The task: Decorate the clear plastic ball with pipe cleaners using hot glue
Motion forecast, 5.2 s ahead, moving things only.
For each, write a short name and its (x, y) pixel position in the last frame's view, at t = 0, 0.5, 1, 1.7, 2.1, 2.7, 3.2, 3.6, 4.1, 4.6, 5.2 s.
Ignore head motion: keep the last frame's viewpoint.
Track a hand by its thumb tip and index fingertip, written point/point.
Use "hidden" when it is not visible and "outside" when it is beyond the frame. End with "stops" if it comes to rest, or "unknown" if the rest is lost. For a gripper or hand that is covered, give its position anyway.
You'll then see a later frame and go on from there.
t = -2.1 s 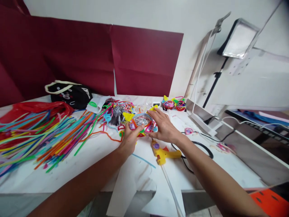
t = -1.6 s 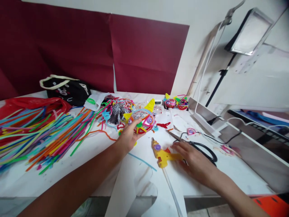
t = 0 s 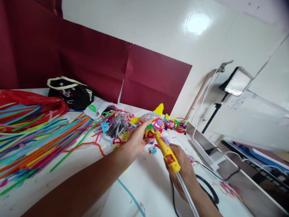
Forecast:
yellow hot glue gun: (168, 154) (166, 153) (166, 152) (165, 154) (167, 156) (166, 182) (163, 184) stops
left hand: (153, 120)/(151, 121) (154, 122)/(153, 122) (154, 123)/(151, 124) (154, 123)/(152, 124) (154, 123)/(151, 124) (153, 122)/(149, 122) (156, 123)/(150, 123) (159, 125)/(153, 121) (159, 126)/(152, 123) (159, 127)/(150, 122) (158, 124)/(149, 118)
right hand: (166, 158)/(165, 149) (166, 156)/(164, 150) (165, 156)/(164, 152) (164, 157)/(164, 149) (167, 159)/(166, 150) (178, 190)/(165, 175) (166, 156)/(163, 152) (161, 133)/(161, 135) (162, 133)/(161, 135) (161, 132)/(161, 135) (162, 129)/(179, 116)

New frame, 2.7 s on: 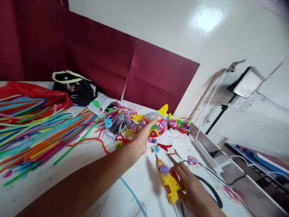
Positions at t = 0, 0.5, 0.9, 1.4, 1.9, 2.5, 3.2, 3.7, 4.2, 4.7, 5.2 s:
pipe-cleaner decorated ball with yellow horns: (154, 124) (157, 124) (158, 124) (159, 125) (159, 124) (160, 121) (164, 120) (166, 117) (171, 114) (183, 110) (180, 109)
left hand: (158, 121)/(154, 121) (162, 122)/(155, 121) (165, 124)/(158, 120) (165, 125)/(157, 121) (164, 126)/(155, 121) (164, 123)/(154, 117) (155, 112)/(160, 114) (166, 121)/(158, 114) (172, 123)/(162, 111) (185, 119)/(172, 107) (184, 117)/(169, 106)
right hand: (181, 191)/(168, 175) (171, 156)/(168, 152) (167, 132)/(166, 135) (168, 132)/(167, 135) (167, 132)/(166, 135) (168, 128)/(186, 116) (171, 125)/(183, 112) (173, 122)/(183, 110) (175, 121)/(189, 107) (186, 118)/(206, 104) (183, 118)/(204, 104)

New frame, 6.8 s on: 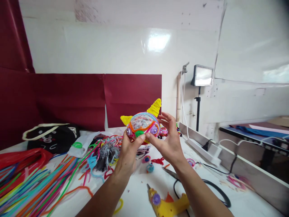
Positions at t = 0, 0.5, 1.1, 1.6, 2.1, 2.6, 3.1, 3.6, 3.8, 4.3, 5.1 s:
pipe-cleaner decorated ball with yellow horns: (143, 127) (143, 127) (142, 127) (138, 125) (129, 123) (129, 122) (131, 122) (132, 124) stops
yellow hot glue gun: (165, 207) (165, 207) (165, 207) (165, 207) (165, 207) (166, 210) (167, 201) (182, 171) (174, 164) (171, 159) (170, 156)
left hand: (145, 133)/(138, 127) (145, 133)/(138, 126) (144, 132)/(136, 126) (136, 130)/(135, 124) (126, 127)/(125, 120) (126, 127)/(125, 124) (127, 127)/(127, 121) (133, 130)/(126, 122) (135, 132)/(125, 121) (140, 136)/(122, 123) (140, 136)/(121, 124)
right hand: (147, 134)/(161, 114) (148, 133)/(160, 114) (147, 134)/(160, 115) (153, 132)/(164, 114) (180, 180)/(174, 186) (184, 212)/(171, 202) (177, 205)/(168, 197) (173, 173)/(168, 162) (169, 168)/(165, 161) (168, 165)/(166, 161) (168, 163)/(170, 165)

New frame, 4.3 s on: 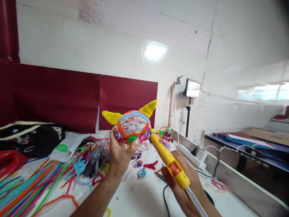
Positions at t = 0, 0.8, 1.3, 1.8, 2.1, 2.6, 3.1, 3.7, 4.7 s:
pipe-cleaner decorated ball with yellow horns: (133, 127) (133, 127) (134, 127) (135, 128) (135, 128) (134, 129) (136, 130) (137, 131) (138, 131)
yellow hot glue gun: (169, 160) (168, 158) (166, 160) (166, 159) (166, 158) (165, 157) (174, 158) (175, 180) (148, 212)
left hand: (139, 139)/(121, 126) (139, 139)/(120, 127) (140, 139)/(122, 127) (141, 139)/(124, 128) (141, 139)/(124, 127) (141, 138)/(123, 127) (138, 136)/(127, 128) (138, 136)/(129, 131) (140, 139)/(131, 130)
right hand: (166, 167)/(163, 163) (165, 165)/(166, 168) (163, 167)/(163, 158) (163, 166)/(162, 161) (165, 166)/(165, 166) (164, 166)/(163, 163) (168, 166)/(168, 154) (172, 189)/(171, 170) (159, 205)/(154, 191)

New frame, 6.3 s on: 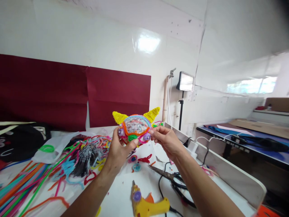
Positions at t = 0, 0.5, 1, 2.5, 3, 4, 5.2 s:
pipe-cleaner decorated ball with yellow horns: (135, 130) (136, 131) (135, 135) (127, 159) stops
left hand: (137, 137)/(127, 126) (137, 138)/(127, 126) (137, 140)/(127, 132) (130, 167)/(114, 157) (131, 167)/(116, 157) (132, 170)/(117, 157) (133, 168)/(119, 156)
right hand: (148, 131)/(152, 135) (147, 131)/(153, 134) (145, 135)/(150, 133) (140, 160)/(142, 153) (139, 160)/(142, 153) (140, 162)/(143, 153) (140, 159)/(144, 153)

